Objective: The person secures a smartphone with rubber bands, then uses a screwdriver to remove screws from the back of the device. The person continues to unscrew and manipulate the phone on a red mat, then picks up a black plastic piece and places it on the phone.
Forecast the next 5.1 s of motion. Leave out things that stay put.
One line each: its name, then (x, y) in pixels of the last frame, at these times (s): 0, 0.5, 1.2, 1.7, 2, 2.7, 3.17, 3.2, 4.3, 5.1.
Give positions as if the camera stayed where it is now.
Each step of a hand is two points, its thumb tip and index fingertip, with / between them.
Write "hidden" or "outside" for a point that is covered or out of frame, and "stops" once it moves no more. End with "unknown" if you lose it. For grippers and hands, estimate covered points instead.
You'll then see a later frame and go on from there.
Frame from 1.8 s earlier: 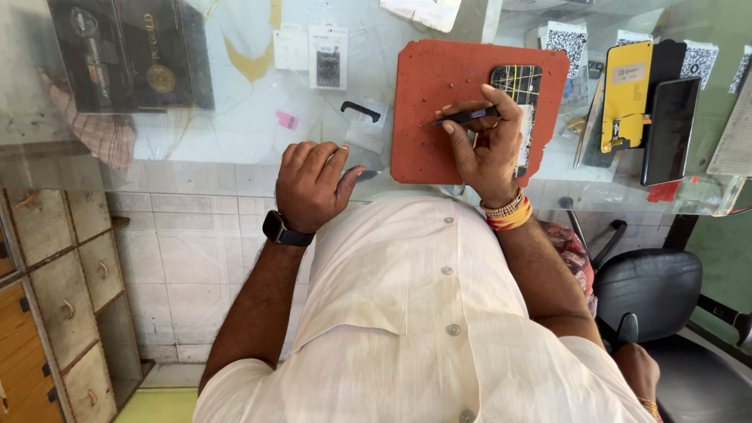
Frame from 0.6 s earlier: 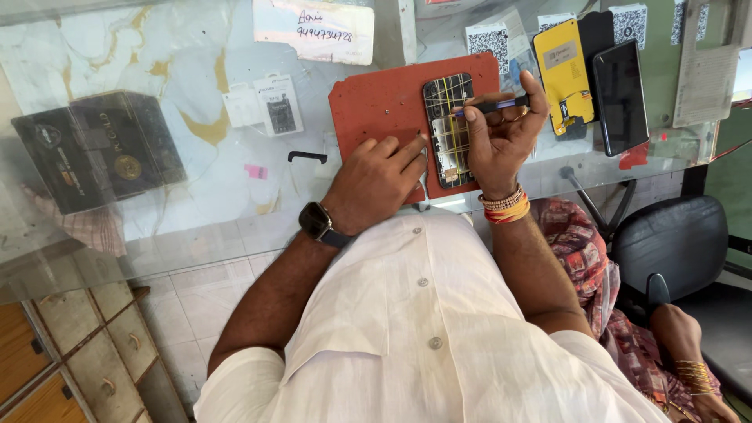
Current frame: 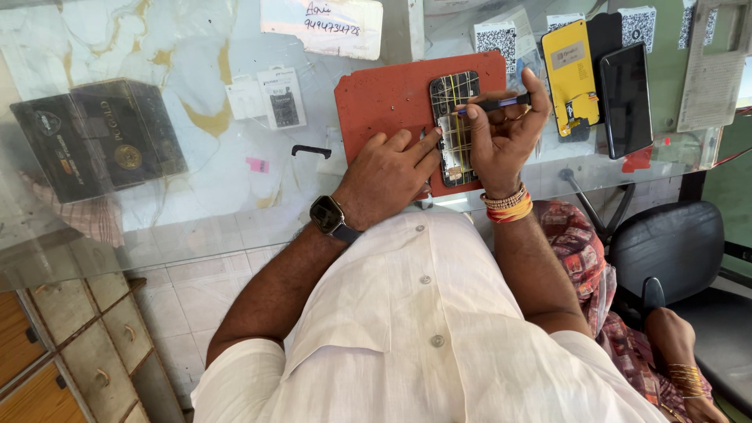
black and purple precision screwdriver: (492, 106) (494, 107) (470, 113) (463, 108) (460, 111) (466, 104) (442, 86) (442, 87) (532, 175) (538, 176)
left hand: (423, 169)/(428, 156) (424, 169)/(430, 153) (431, 181)/(451, 160) (437, 193)/(461, 163) (436, 198)/(462, 161) (394, 197)/(385, 176) (361, 195)/(351, 182) (361, 195)/(351, 182) (450, 193)/(456, 181) (460, 188)/(480, 171)
right hand: (474, 108)/(527, 73) (475, 110)/(528, 77) (459, 117)/(469, 95) (464, 106)/(472, 72) (458, 111)/(469, 77) (451, 106)/(488, 65) (432, 89)/(460, 50) (431, 89)/(460, 50) (519, 173)/(571, 155) (529, 174)/(582, 155)

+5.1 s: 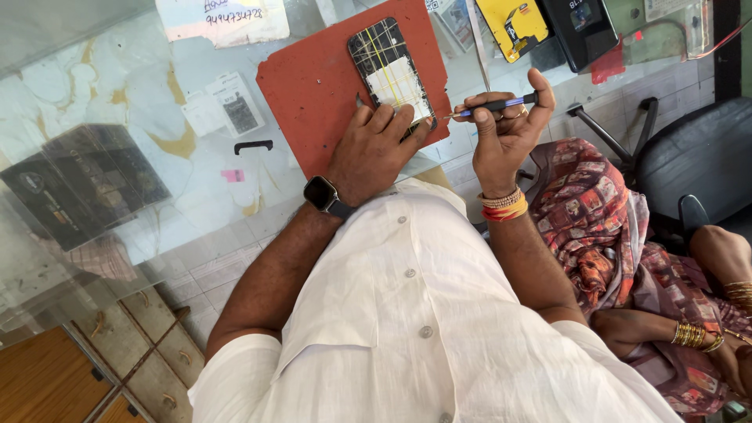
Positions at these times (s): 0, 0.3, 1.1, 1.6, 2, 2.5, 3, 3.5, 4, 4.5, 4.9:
black and purple precision screwdriver: (491, 107) (488, 104) (485, 106) (486, 108) (487, 107) (482, 111) (456, 120) (456, 111) (456, 107) (455, 111) (456, 105)
right hand: (480, 107)/(531, 71) (476, 105)/(527, 70) (469, 108)/(518, 75) (470, 111)/(518, 79) (472, 109)/(521, 77) (467, 114)/(514, 84) (443, 125)/(462, 98) (446, 115)/(464, 84) (452, 108)/(463, 72) (445, 113)/(457, 81) (449, 111)/(460, 78)

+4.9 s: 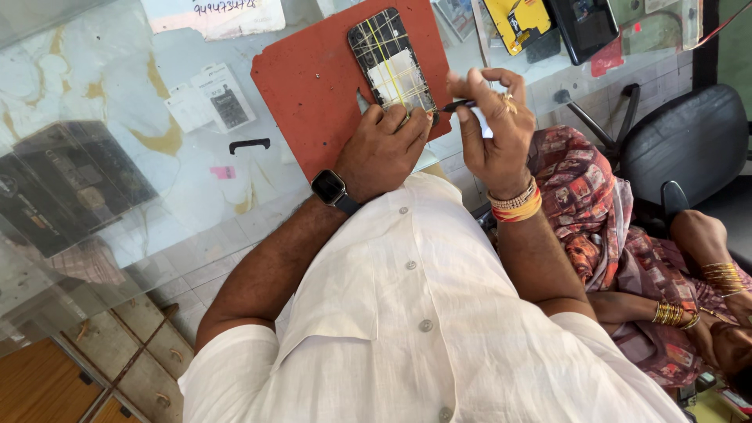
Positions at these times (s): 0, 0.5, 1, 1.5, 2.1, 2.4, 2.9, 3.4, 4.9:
black and purple precision screwdriver: (462, 103) (463, 98) (458, 106) (460, 107) (468, 89) (386, 56) (357, 53) (438, 60) (480, 95)
left hand: (417, 142)/(426, 116) (417, 141)/(426, 114) (421, 140)/(426, 122) (412, 142)/(409, 120) (293, 154)/(282, 139) (289, 152)/(275, 137) (288, 149)/(271, 134) (297, 156)/(283, 141) (380, 142)/(377, 123)
right hand: (454, 109)/(467, 77) (438, 114)/(468, 74) (447, 110)/(466, 74) (444, 111)/(468, 76) (447, 90)/(492, 54) (373, 68)/(404, 16) (348, 62)/(360, 6) (414, 72)/(465, 19) (464, 90)/(520, 59)

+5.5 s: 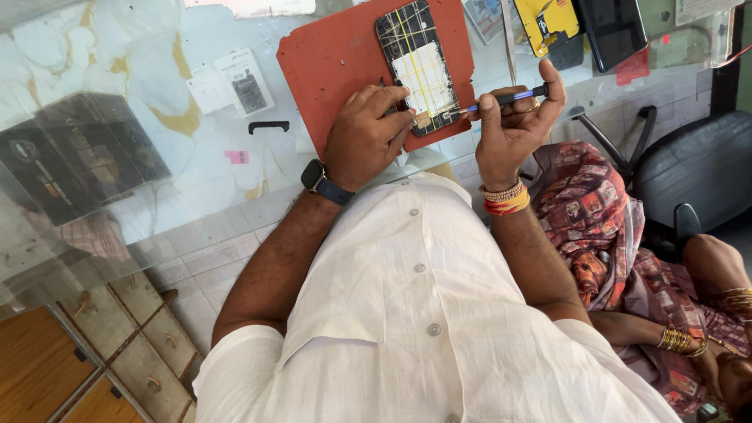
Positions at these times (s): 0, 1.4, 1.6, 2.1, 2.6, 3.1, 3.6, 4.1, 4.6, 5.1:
black and purple precision screwdriver: (502, 100) (500, 99) (500, 99) (485, 77) (476, 59) stops
opened smartphone wrapped in rubber bands: (418, 67) (419, 67) (419, 68) (428, 61) (438, 56) (440, 54) stops
left hand: (411, 123)/(410, 116) (415, 135)/(414, 110) (413, 144)/(413, 125) (432, 131)/(424, 119) (437, 124)/(426, 114) (440, 121)/(428, 113) (439, 119)/(427, 115) (443, 120)/(430, 109) stops
right hand: (488, 94)/(548, 63) (482, 96)/(542, 63) (480, 97)/(540, 67) (466, 82)/(512, 31) (456, 67)/(490, 8) stops

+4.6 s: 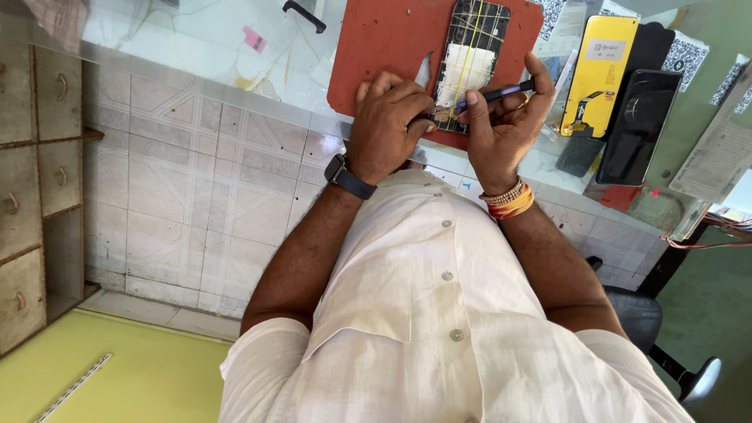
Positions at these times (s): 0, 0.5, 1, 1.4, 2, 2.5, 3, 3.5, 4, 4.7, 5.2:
black and purple precision screwdriver: (492, 95) (492, 95) (491, 95) (492, 95) (493, 95) (492, 99) (491, 100) (494, 100) (495, 120) (486, 110) (485, 111)
right hand: (474, 93)/(528, 61) (472, 94)/(528, 63) (471, 94)/(526, 63) (471, 92)/(526, 60) (473, 92)/(530, 61) (475, 94)/(530, 64) (472, 95)/(527, 65) (476, 99)/(531, 69) (474, 120)/(530, 90) (462, 111)/(522, 77) (461, 111)/(516, 80)

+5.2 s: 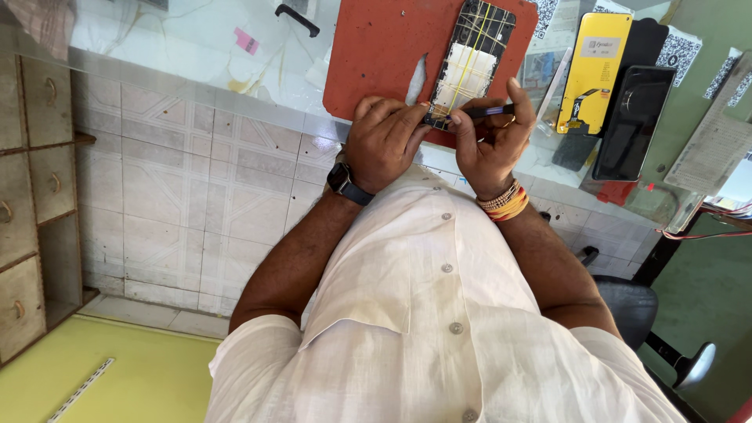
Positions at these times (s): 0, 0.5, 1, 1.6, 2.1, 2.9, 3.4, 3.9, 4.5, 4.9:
black and purple precision screwdriver: (481, 112) (431, 134) (434, 120) (410, 123) (412, 102) (451, 51) (444, 15) (425, 14) (471, 29) (531, 73)
opened smartphone wrapped in rubber bands: (470, 66) (472, 62) (475, 61) (459, 66) (448, 65) (445, 51) stops
left hand: (428, 126)/(426, 106) (436, 127)/(431, 70) (431, 130)/(446, 76) (413, 125)/(440, 70) (400, 116)/(433, 78) (359, 57)/(360, 38) (364, 76)/(363, 54) (361, 86)/(359, 63) (362, 88)/(361, 68) (391, 111)/(397, 89)
right hand: (457, 112)/(511, 80) (436, 129)/(430, 112) (447, 123)/(438, 98) (415, 126)/(414, 102) (411, 127)/(420, 101) (430, 56)/(501, 9) (428, 21)/outside (411, 21)/outside (453, 31)/(532, 2) (513, 62)/(590, 67)

